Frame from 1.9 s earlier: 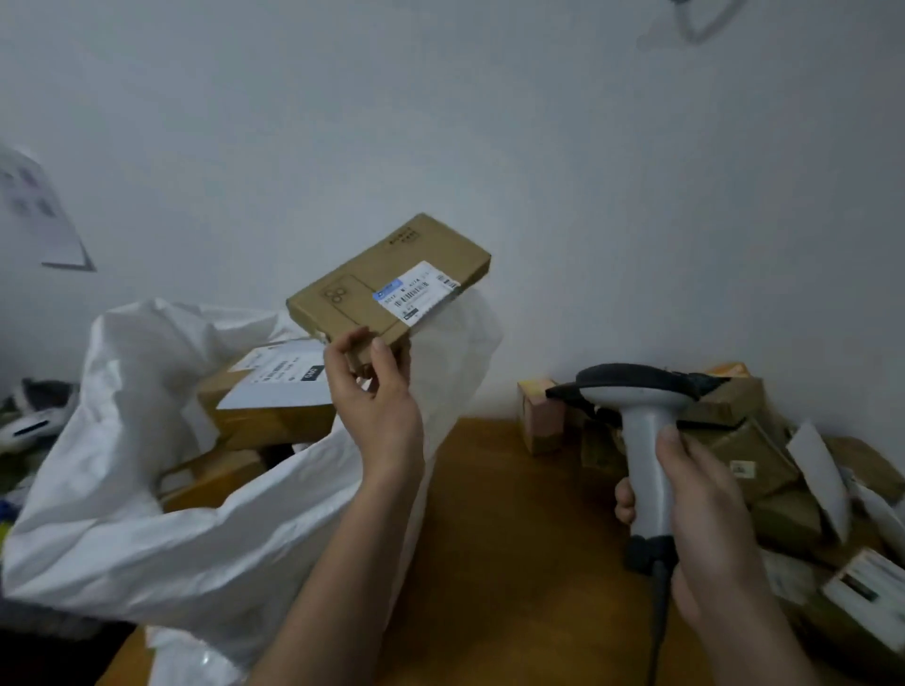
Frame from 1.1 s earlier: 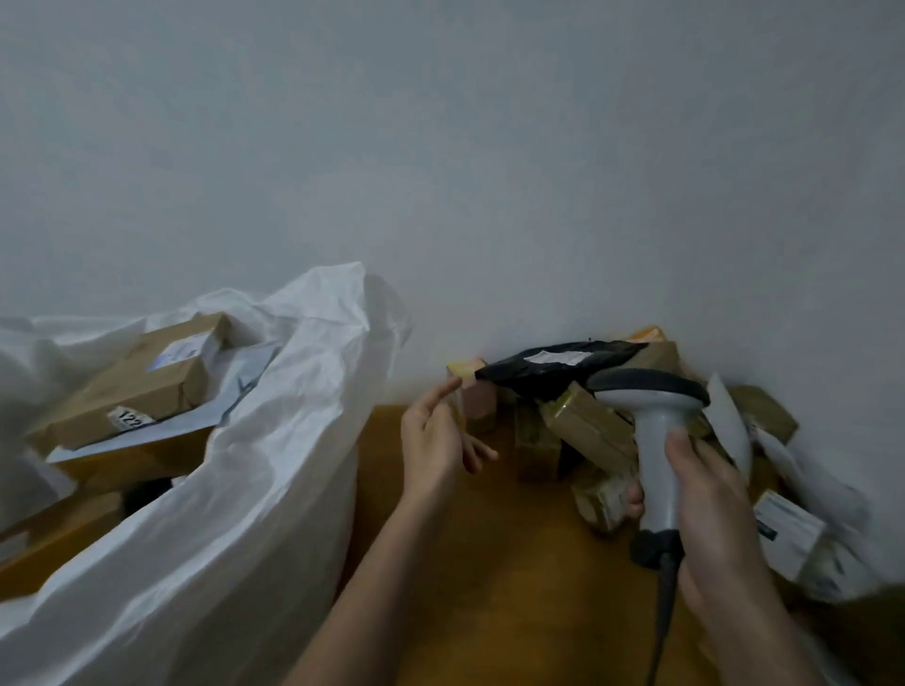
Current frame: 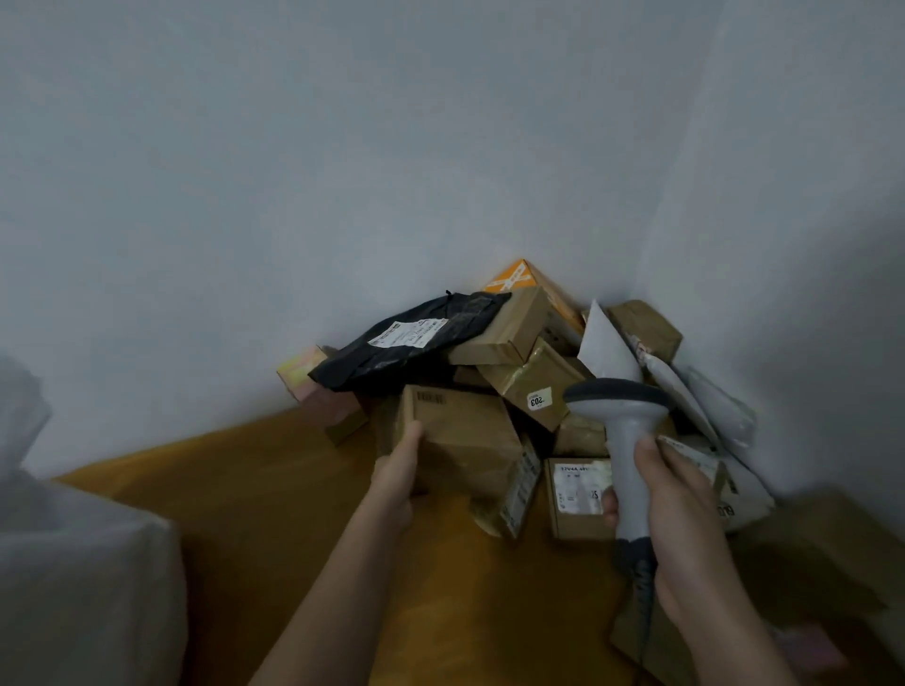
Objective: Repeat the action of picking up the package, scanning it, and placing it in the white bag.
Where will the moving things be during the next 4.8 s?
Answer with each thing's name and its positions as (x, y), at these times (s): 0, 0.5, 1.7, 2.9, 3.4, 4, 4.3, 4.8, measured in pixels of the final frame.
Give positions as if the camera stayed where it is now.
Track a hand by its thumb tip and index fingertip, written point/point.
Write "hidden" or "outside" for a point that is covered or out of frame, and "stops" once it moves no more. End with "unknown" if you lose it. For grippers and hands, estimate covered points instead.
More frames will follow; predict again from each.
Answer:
gray barcode scanner: (626, 441) (600, 527) (578, 673) outside outside outside outside (529, 455)
thick cardboard box with large white label: (458, 438) (399, 520) (384, 600) hidden hidden hidden hidden hidden
left hand: (427, 412)/(408, 448) (416, 584)/(353, 472) outside/(337, 570) outside unknown
right hand: (636, 430)/(609, 434) (570, 511)/(586, 496) (567, 643)/(535, 658) outside outside outside outside (533, 444)/(499, 471)

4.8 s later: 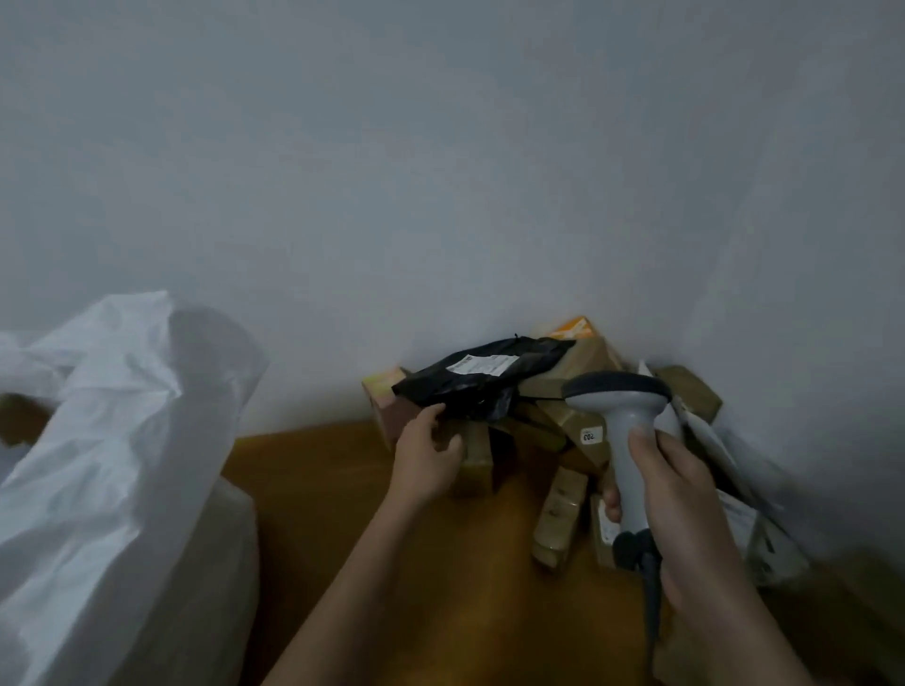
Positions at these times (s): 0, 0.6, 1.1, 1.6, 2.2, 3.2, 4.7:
gray barcode scanner: (626, 431) (635, 428) (628, 443) (644, 534) (663, 594) (562, 665) outside
black plastic mailer: (481, 371) (488, 371) (487, 454) (453, 609) (475, 638) outside outside
left hand: (457, 433)/(445, 399) (476, 404)/(477, 408) (440, 474)/(445, 464) (453, 671)/(467, 677) outside outside outside
right hand: (631, 423)/(601, 443) (639, 418)/(621, 429) (630, 434)/(605, 449) (648, 526)/(620, 543) (664, 578)/(639, 591) (561, 645)/(542, 657) (547, 673)/outside

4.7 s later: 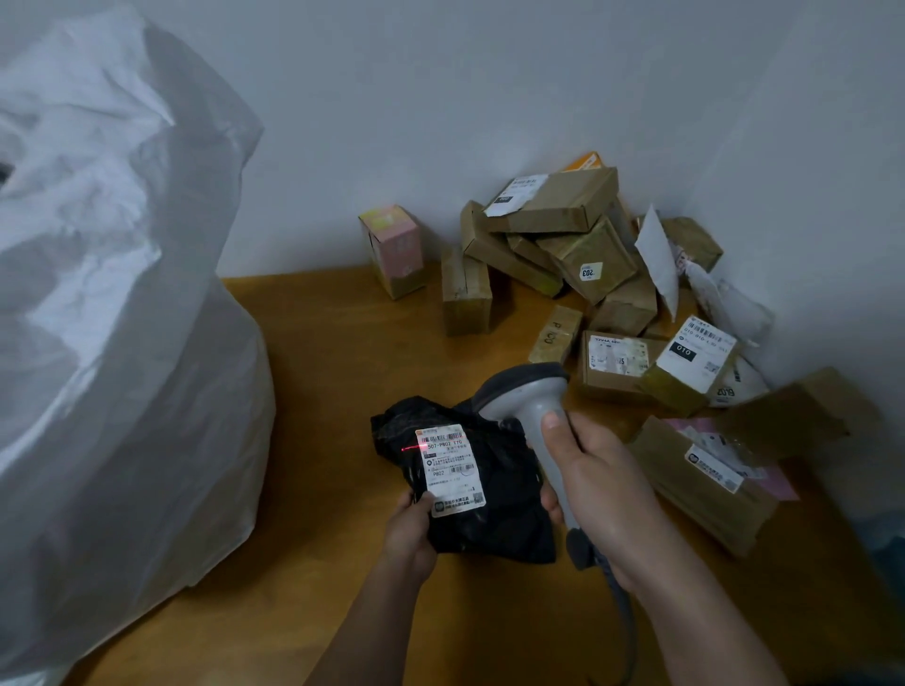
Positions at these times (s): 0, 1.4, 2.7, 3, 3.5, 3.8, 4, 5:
gray barcode scanner: (540, 421) hidden (142, 335) (128, 287) (53, 49) outside outside outside
black plastic mailer: (461, 478) (409, 447) outside outside outside outside outside outside
large white woven bag: (120, 354) (120, 354) (120, 354) (120, 354) (120, 354) (120, 354) outside outside
left hand: (433, 499)/(436, 485) (361, 490)/(364, 445) outside outside outside outside outside outside

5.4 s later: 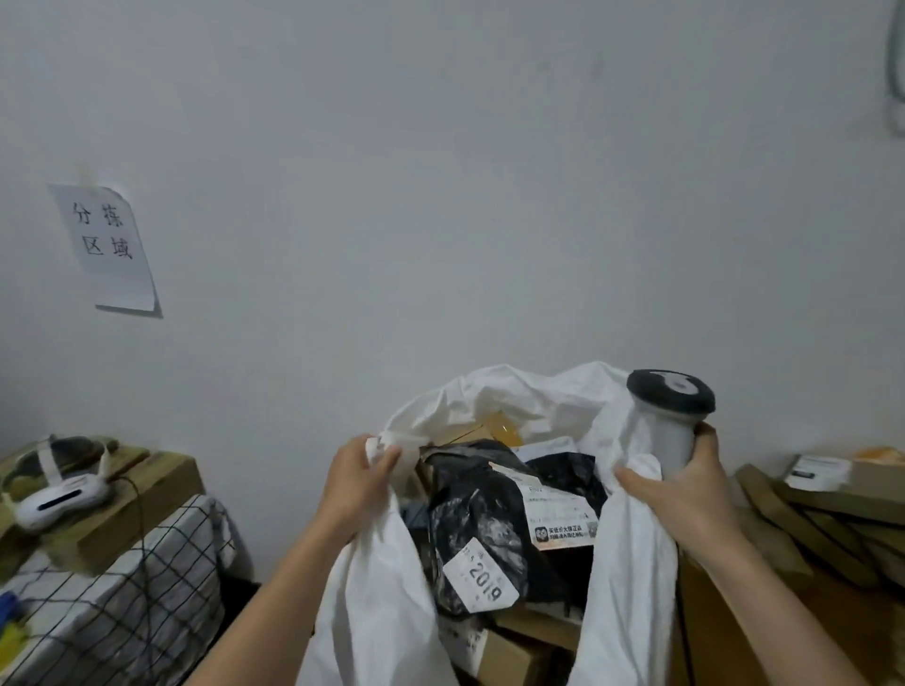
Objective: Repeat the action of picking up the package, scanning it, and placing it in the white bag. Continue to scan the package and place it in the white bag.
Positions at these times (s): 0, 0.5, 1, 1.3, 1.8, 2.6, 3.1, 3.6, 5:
gray barcode scanner: (672, 424) (754, 308) (835, 260) (843, 264) (899, 261) outside outside outside outside
large white woven bag: (502, 580) (499, 551) (512, 520) (515, 520) (506, 511) (514, 530) (531, 542) (541, 625) (486, 552)
left hand: (395, 444)/(391, 452) (363, 355)/(369, 381) (388, 311)/(396, 335) (380, 310)/(390, 333) (336, 326)/(348, 356) (389, 292)/(397, 322) (416, 297)/(424, 328) (420, 433)/(420, 437) outside
right hand: (613, 462)/(666, 419) (687, 347)/(751, 301) (731, 301)/(834, 258) (741, 301)/(848, 256) (763, 290)/(887, 266) (789, 316)/outside (862, 330)/outside (855, 484)/outside outside

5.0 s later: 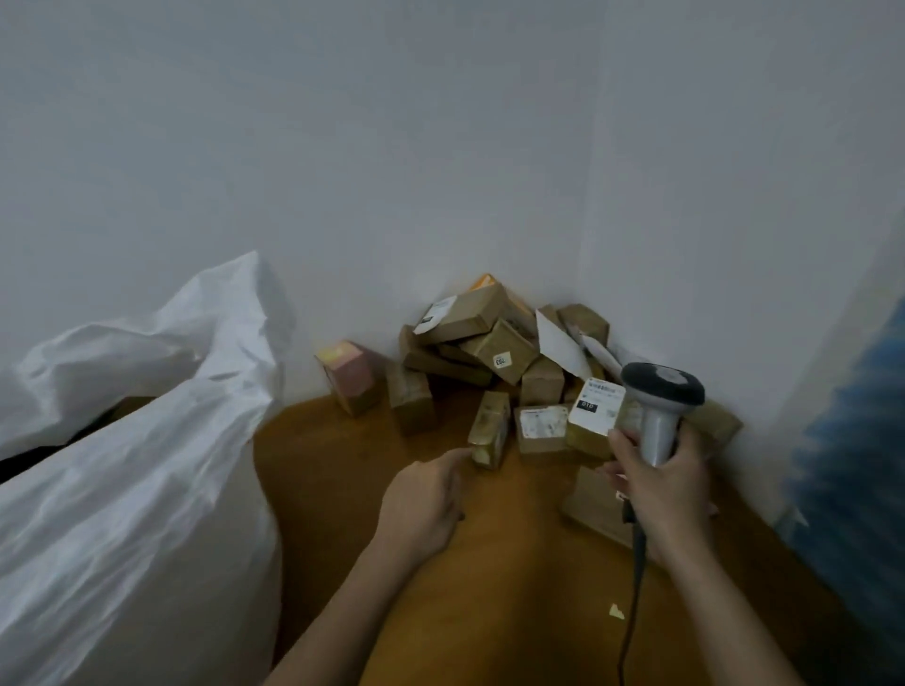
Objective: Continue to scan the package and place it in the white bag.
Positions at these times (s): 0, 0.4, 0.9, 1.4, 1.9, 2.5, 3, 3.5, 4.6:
gray barcode scanner: (659, 417) (628, 366) (573, 361) (570, 360) (584, 338) (592, 299) (561, 281) (529, 230) (529, 285)
small taped cardboard box: (489, 429) (489, 429) (496, 419) (483, 418) (488, 393) (472, 376) (460, 354) (367, 242) hidden
left hand: (456, 478)/(477, 436) (498, 464)/(493, 442) (499, 429)/(475, 417) (482, 432)/(474, 442) (496, 420)/(486, 426) (484, 405)/(470, 412) (471, 383)/(457, 390) (394, 282)/(368, 293) (407, 331)/(404, 326)
right hand: (614, 430)/(635, 419) (605, 376)/(612, 375) (558, 363)/(558, 373) (557, 360)/(557, 369) (587, 328)/(568, 348) (595, 284)/(578, 308) (563, 265)/(548, 293) (538, 220)/(511, 252) (532, 276)/(515, 295)

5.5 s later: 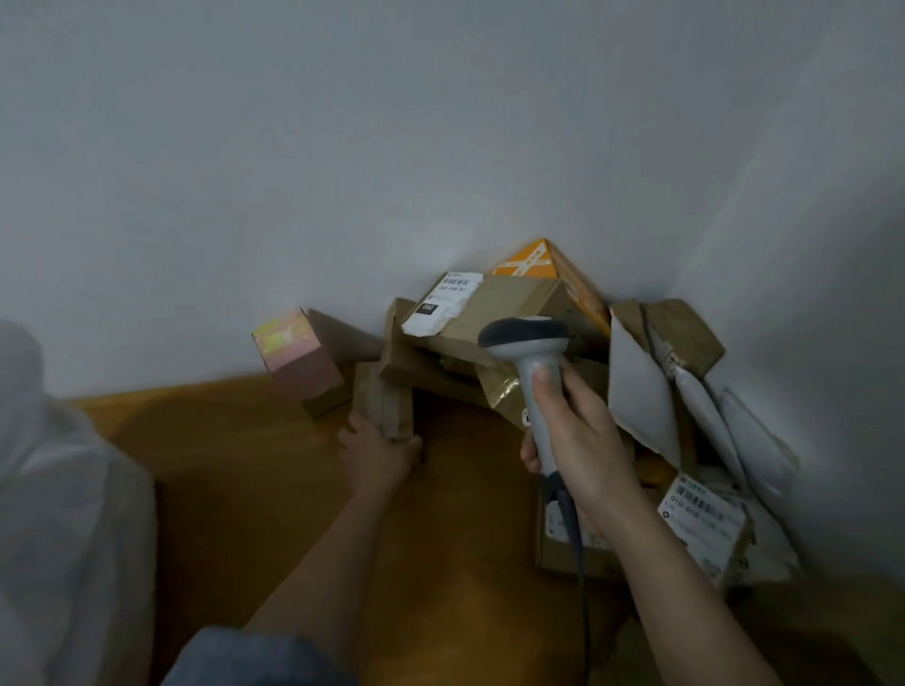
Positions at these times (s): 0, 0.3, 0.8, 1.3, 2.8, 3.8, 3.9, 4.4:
gray barcode scanner: (534, 373) (541, 395) (607, 505) (700, 589) (731, 680) hidden hidden hidden
cardboard box with white and yellow label: (383, 403) (414, 470) (408, 555) (452, 574) (384, 549) (401, 612) (400, 635) (413, 679)
left hand: (418, 439)/(354, 417) (426, 497)/(369, 479) (383, 592)/(326, 547) (432, 674)/(378, 612) (399, 646)/(377, 577) outside/(360, 634) outside/(356, 652) outside/(363, 683)
right hand: (537, 366)/(515, 374) (547, 389)/(519, 407) (584, 508)/(568, 501) (658, 582)/(650, 529) outside/(679, 632) unknown

